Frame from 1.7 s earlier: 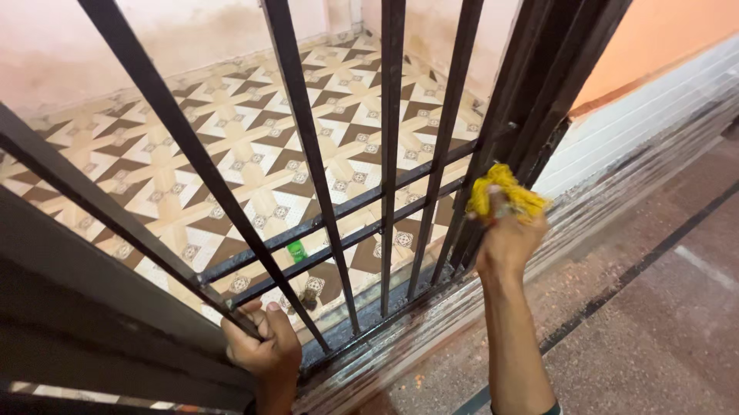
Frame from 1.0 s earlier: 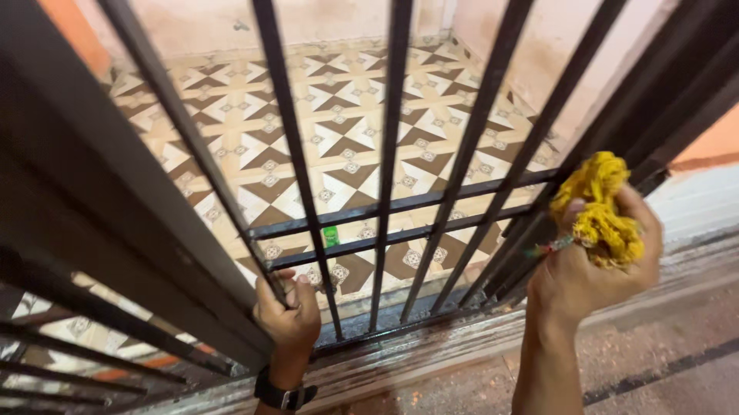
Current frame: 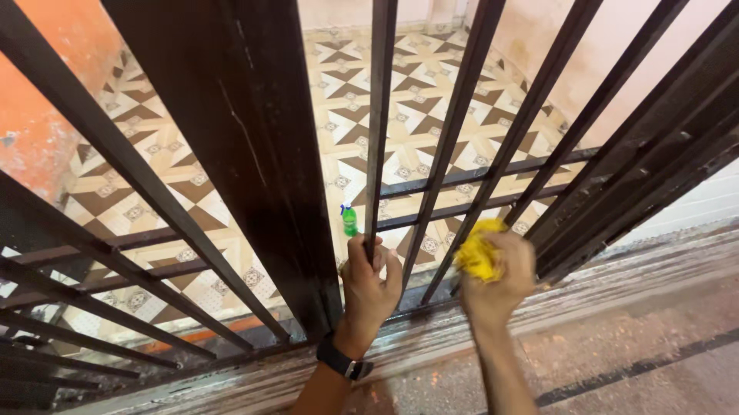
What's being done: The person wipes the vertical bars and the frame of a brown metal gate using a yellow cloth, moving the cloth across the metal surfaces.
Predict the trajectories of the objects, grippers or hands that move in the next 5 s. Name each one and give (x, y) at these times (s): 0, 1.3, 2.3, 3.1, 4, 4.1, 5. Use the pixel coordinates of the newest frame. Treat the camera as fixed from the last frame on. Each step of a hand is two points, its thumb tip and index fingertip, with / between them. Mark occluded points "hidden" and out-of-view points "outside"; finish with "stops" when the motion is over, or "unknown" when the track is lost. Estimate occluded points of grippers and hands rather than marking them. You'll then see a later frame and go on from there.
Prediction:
yellow cloth: (480, 251) (306, 302) (29, 320) (107, 187) (111, 218) (101, 227) outside
left hand: (391, 248)/(377, 239) (254, 346)/(243, 327) (85, 311)/outside (104, 207)/(36, 157) (107, 235)/(45, 209) (113, 242)/(45, 217) outside
right hand: (475, 247)/(485, 231) (299, 281)/(307, 268) (251, 326)/(284, 292) (286, 304)/(307, 284) (309, 325)/(329, 304) (309, 325)/(328, 303) (313, 320)/(334, 297)

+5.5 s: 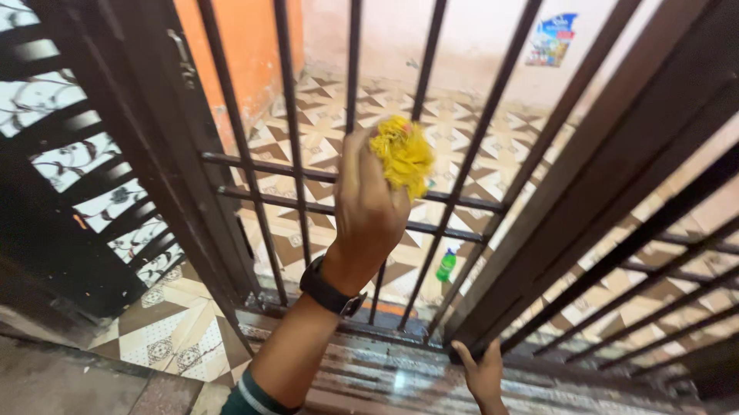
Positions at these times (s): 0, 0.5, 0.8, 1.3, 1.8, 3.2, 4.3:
yellow cloth: (401, 154) (361, 118) (369, 180) (314, 85) (290, 159) (220, 145) (269, 280)
left hand: (398, 174)/(383, 141) (362, 145)/(335, 116) (362, 198)/(342, 178) (332, 115)/(304, 90) (294, 180)/(278, 188) (221, 161)/(217, 143) (272, 279)/(242, 259)
right hand: (456, 342)/(478, 331) (462, 343)/(486, 329) (463, 342)/(488, 325) (464, 343)/(490, 322) (466, 349)/(493, 323) (475, 354)/(504, 332) (474, 351)/(503, 333)

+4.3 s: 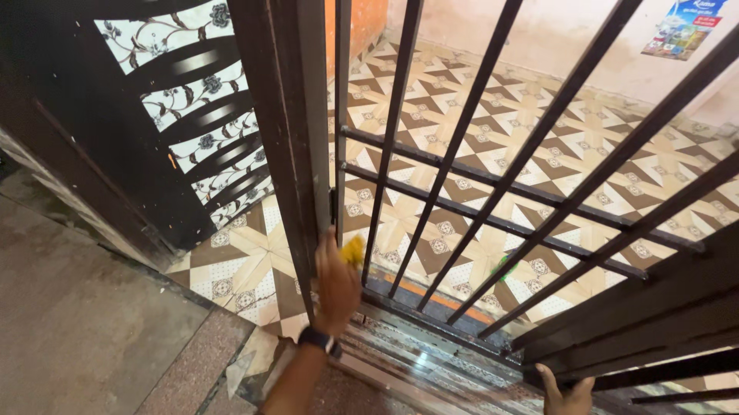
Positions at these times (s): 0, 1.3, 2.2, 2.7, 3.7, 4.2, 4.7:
yellow cloth: (352, 250) (389, 273) (420, 302) (504, 284) (438, 367) (411, 372) (521, 284)
left hand: (355, 249)/(331, 224) (394, 272)/(405, 259) (417, 309)/(426, 275) (499, 282)/(516, 261) (423, 378)/(423, 359) (404, 355)/(413, 363) (412, 324)/(421, 352)
right hand: (540, 365)/(577, 355) (525, 364)/(560, 361) (526, 362)/(567, 357) (524, 363)/(559, 354) (434, 374)/(451, 352) (423, 383)/(432, 346) (508, 288)/(542, 286)

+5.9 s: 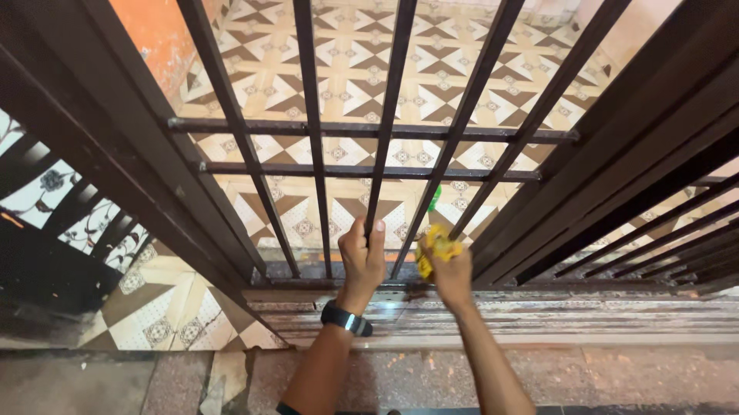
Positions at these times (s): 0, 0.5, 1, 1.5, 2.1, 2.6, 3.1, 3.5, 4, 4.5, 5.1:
yellow cloth: (438, 247) (481, 200) (431, 252) (447, 269) (436, 199) (397, 264) (417, 234) (396, 263) (460, 281) (406, 285) (381, 201)
left hand: (380, 221)/(381, 227) (380, 221)/(379, 229) (379, 220)/(377, 230) (387, 224)/(386, 230) (384, 226)/(385, 229) (379, 224)/(382, 227) (376, 226)/(378, 232) (374, 228)/(378, 235) (390, 268)/(372, 239) (330, 250)/(326, 243) (298, 213)/(268, 185)
right hand: (423, 244)/(424, 244) (451, 194)/(456, 204) (413, 252)/(419, 256) (447, 290)/(448, 275) (413, 198)/(408, 191) (386, 263)/(388, 251) (395, 226)/(401, 213) (386, 264)/(389, 249) (464, 265)/(471, 258) (447, 275)/(421, 254) (352, 213)/(415, 177)

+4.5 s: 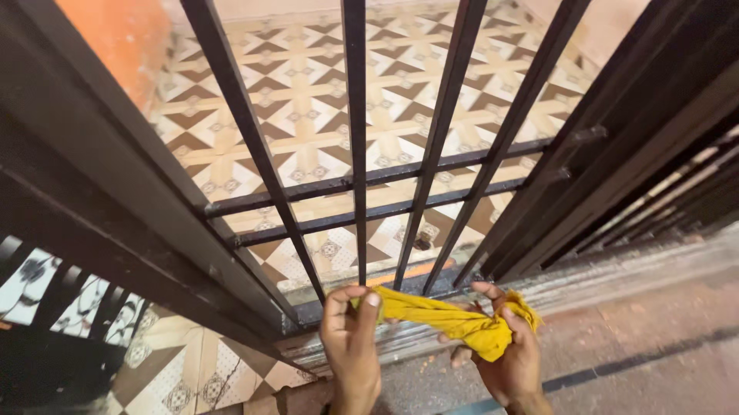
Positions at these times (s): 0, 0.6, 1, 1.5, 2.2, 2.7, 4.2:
yellow cloth: (462, 323) (423, 245) (390, 278) (407, 239) (404, 248) (381, 288) (425, 249)
left hand: (375, 302)/(368, 294) (338, 272)/(305, 253) (336, 261)/(306, 253) (332, 272)/(301, 262) (325, 275)/(302, 258) (323, 276)/(295, 259) (339, 275)/(309, 260)
right hand: (502, 305)/(467, 286) (395, 263)/(453, 215) (387, 281)/(396, 262) (391, 237)/(413, 209) (395, 257)/(402, 233) (374, 292)/(379, 272) (413, 237)/(417, 227)

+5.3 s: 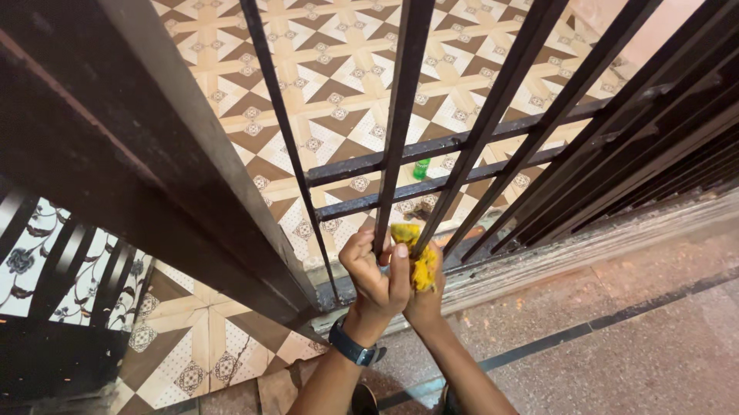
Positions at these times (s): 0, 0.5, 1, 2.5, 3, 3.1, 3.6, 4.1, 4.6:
yellow cloth: (418, 259) (418, 263) (427, 241) (428, 236) (407, 265) (405, 272) (446, 280) (411, 273) (437, 253)
left hand: (400, 247)/(371, 233) (396, 247)/(371, 233) (392, 255)/(369, 235) (398, 279)/(370, 237) (387, 264)/(369, 228) (392, 268)/(376, 233) (415, 316)/(397, 294) (411, 306)/(399, 288) (389, 291)/(368, 278)
right hand: (400, 259)/(414, 236) (396, 261)/(413, 244) (411, 224)/(417, 216) (418, 208)/(448, 215) (389, 253)/(409, 247) (395, 264)/(403, 256) (433, 274)/(452, 245) (418, 284)/(407, 259) (419, 244)/(439, 213)

